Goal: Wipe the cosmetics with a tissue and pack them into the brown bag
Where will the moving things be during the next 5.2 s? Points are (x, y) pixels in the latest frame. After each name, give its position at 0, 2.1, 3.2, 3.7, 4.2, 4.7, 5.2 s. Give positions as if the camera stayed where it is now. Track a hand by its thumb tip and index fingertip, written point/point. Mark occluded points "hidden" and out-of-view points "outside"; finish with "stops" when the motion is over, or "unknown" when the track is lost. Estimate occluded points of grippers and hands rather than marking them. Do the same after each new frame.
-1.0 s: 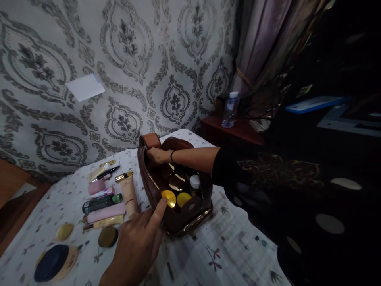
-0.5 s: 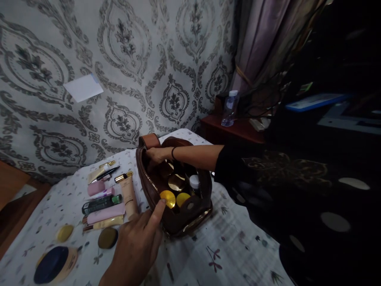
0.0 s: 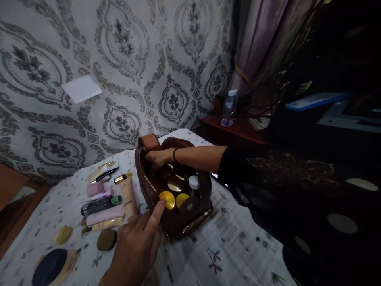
dark green bottle: (101, 205) (101, 205) (101, 205) (101, 205) (101, 205) (101, 205) (96, 211)
left hand: (155, 223)/(164, 203) (155, 222)/(164, 197) (155, 222)/(165, 197) (146, 247)/(152, 221) (38, 283)/(55, 264) outside/(98, 269) outside
right hand: (154, 176)/(147, 167) (156, 178)/(147, 168) (157, 157)/(157, 163) (156, 173)/(148, 175) outside (114, 212)/(110, 202) (106, 217)/(108, 208)

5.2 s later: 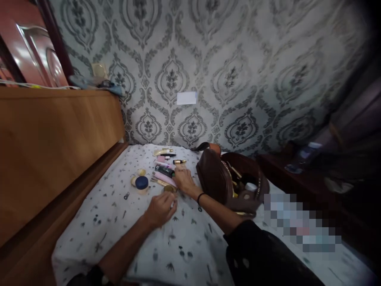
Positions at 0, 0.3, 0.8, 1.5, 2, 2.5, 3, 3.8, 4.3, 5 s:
dark green bottle: (165, 170) (172, 180) (184, 207) (172, 203) (179, 202) (183, 195) (184, 193) (183, 217) (178, 214) (174, 210)
white tissue: (160, 199) (152, 197) (157, 193) (163, 188) hidden hidden hidden (180, 207) (181, 205) (162, 202)
left hand: (175, 199)/(177, 199) (158, 193)/(161, 190) (176, 196)/(173, 202) (163, 181)/(166, 184) (168, 172)/(173, 184) (172, 174)/(174, 180) (176, 182)/(176, 179) (177, 212)/(181, 200) (182, 216)/(185, 207) (162, 207)/(164, 199)
right hand: (174, 176)/(174, 172) (181, 183)/(181, 178) (193, 217)/(195, 210) (191, 210)/(190, 210) (194, 207)/(189, 213) (195, 205)/(187, 209) (193, 206)/(186, 208) (185, 224)/(183, 210) (187, 223)/(190, 217) (187, 218)/(187, 212)

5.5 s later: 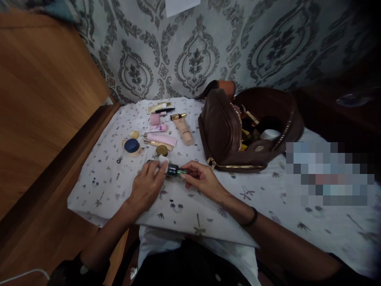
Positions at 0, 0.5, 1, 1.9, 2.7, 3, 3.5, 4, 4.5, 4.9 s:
dark green bottle: (170, 169) (164, 170) (170, 174) (174, 176) (170, 181) (168, 184) (161, 175) (175, 179) (160, 183) (174, 186)
white tissue: (163, 161) (147, 166) (162, 167) (172, 172) (164, 179) (158, 185) (144, 176) (173, 177) (139, 186) (165, 187)
left hand: (161, 173)/(166, 161) (148, 173)/(151, 164) (163, 175)/(167, 165) (175, 180)/(176, 168) (165, 182)/(164, 174) (166, 192)/(161, 181) (149, 181)/(146, 172) (179, 189)/(171, 173) (150, 190)/(142, 178) (170, 193)/(170, 179)
right hand: (178, 175)/(181, 172) (181, 173)/(178, 168) (180, 179)/(180, 172) (179, 183)/(176, 172) (178, 184)/(176, 175) (178, 186)/(176, 177) (178, 182)/(176, 170) (178, 184)/(175, 179) (179, 185)/(175, 178) (175, 193)/(173, 181)

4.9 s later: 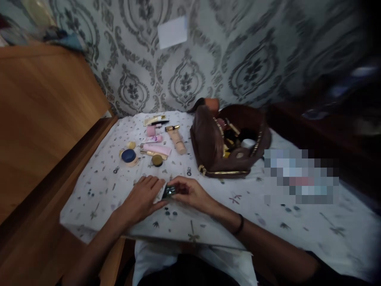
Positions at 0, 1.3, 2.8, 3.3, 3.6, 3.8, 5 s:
dark green bottle: (169, 191) (235, 110) (223, 123) stops
white tissue: (160, 193) (171, 184) hidden (173, 184) (180, 184) (185, 183) (169, 154)
left hand: (165, 199)/(165, 186) (179, 182)/(173, 179) unknown
right hand: (169, 198)/(168, 187) (234, 109)/(230, 104) (237, 111)/(226, 114) (236, 112)/(226, 113) (251, 109)/(242, 111) (257, 110)/(246, 110) (179, 160)/(174, 160)

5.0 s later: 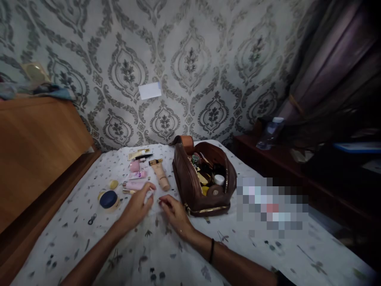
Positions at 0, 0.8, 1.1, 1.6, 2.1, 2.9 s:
amber bottle with black and gold cap: (156, 161) (161, 159) (155, 159) (166, 200) (163, 205) (161, 206)
left hand: (153, 193)/(156, 191) (163, 159)/(161, 160) (160, 150)/(157, 154) (162, 197)/(162, 201) (161, 194)/(162, 203) unknown
right hand: (161, 201)/(157, 200) (167, 206)/(161, 205) (167, 206)/(161, 204) (169, 198)/(165, 197) (162, 203)/(164, 207) (167, 208)/(163, 208)

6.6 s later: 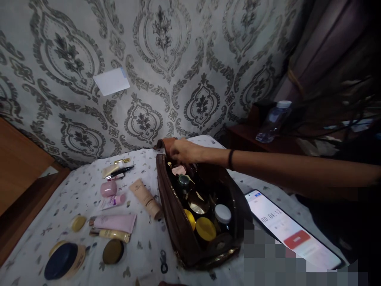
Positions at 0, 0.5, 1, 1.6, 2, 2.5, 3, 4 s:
white tissue: hidden hidden hidden hidden hidden (124, 264) outside outside
small clear bottle with gold cap: (123, 161) (123, 161) (123, 161) (124, 154) (125, 148) (133, 266) outside (149, 274)
right hand: (177, 158)/(174, 162) (174, 163)/(172, 165) outside outside outside outside/(124, 255) outside outside/(143, 285)

